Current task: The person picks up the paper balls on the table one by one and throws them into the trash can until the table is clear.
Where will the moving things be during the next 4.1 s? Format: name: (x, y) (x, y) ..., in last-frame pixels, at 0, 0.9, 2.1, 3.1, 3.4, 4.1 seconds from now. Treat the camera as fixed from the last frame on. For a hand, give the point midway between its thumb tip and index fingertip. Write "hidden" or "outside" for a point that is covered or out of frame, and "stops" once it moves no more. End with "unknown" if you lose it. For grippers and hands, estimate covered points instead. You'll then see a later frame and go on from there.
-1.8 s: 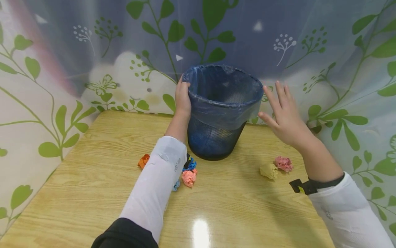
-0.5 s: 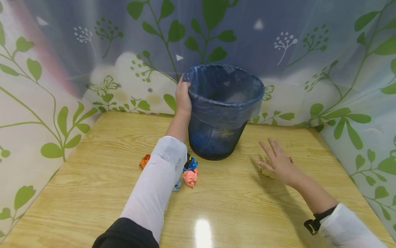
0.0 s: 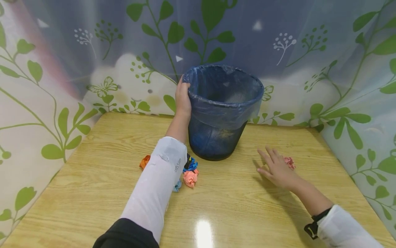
yellow paper ball: hidden hidden (259, 172) (262, 167) (265, 163) (271, 132)
right hand: (255, 158) (253, 165) (254, 172) (257, 169) (259, 164) (265, 134)

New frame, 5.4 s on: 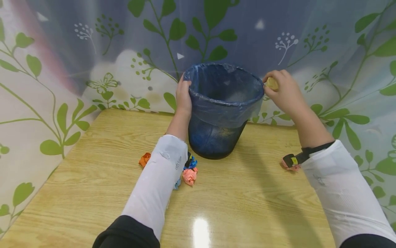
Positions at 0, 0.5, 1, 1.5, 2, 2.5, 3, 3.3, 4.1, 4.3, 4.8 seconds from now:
yellow paper ball: (272, 83) (255, 79) (243, 83) hidden hidden hidden hidden hidden hidden hidden hidden
right hand: (260, 87) (245, 82) (231, 84) unknown

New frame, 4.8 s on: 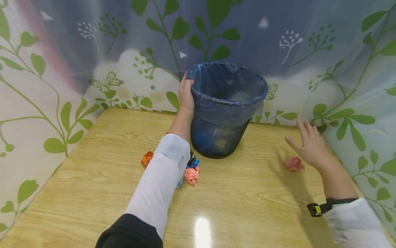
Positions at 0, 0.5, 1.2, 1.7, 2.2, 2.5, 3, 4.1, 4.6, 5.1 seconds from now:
dusty pink paper ball: (294, 164) (294, 164) (294, 164) (290, 162) (287, 161) (286, 160) (286, 162) (286, 158) (285, 146) (290, 133)
right hand: (287, 127) (286, 137) (278, 147) (275, 151) (275, 155) (277, 158) (278, 162) (281, 160) (279, 147) (282, 134)

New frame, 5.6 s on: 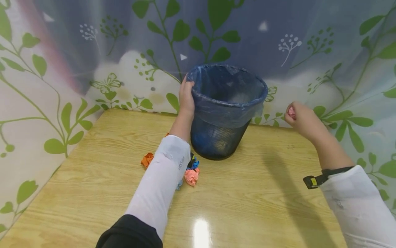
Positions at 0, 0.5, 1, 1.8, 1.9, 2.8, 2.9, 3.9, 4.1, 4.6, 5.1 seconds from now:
dusty pink paper ball: (291, 112) (283, 85) (261, 77) hidden hidden hidden hidden hidden hidden hidden hidden
right hand: (282, 116) (273, 89) (252, 80) (228, 81) (228, 80) (266, 65) (273, 67) (265, 85) (260, 88) stops

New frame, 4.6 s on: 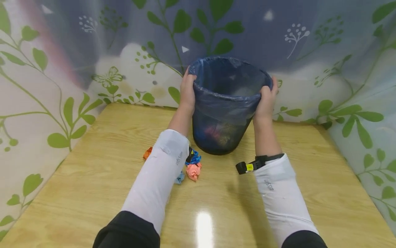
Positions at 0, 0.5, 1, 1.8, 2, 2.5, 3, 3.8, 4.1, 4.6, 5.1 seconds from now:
tan paper ball: hidden (165, 176) (165, 176) (165, 176) (165, 176) (165, 177) (165, 178) (166, 177) (167, 175) (172, 163) (176, 144)
left hand: (191, 73) (188, 68) (182, 91) (180, 162) (178, 171) (171, 179) (169, 179) (169, 179) (170, 177) (176, 165) (182, 146)

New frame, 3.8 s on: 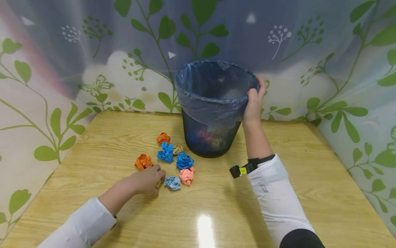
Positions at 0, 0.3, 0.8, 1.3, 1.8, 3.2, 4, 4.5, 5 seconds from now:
tan paper ball: (158, 183) (159, 181) (163, 169) (166, 149) (165, 124) (193, 67) (212, 77) hidden hidden
left hand: (161, 185) (162, 183) (168, 170) (172, 151) (174, 126) (202, 73) (221, 80) (222, 73) (205, 69)

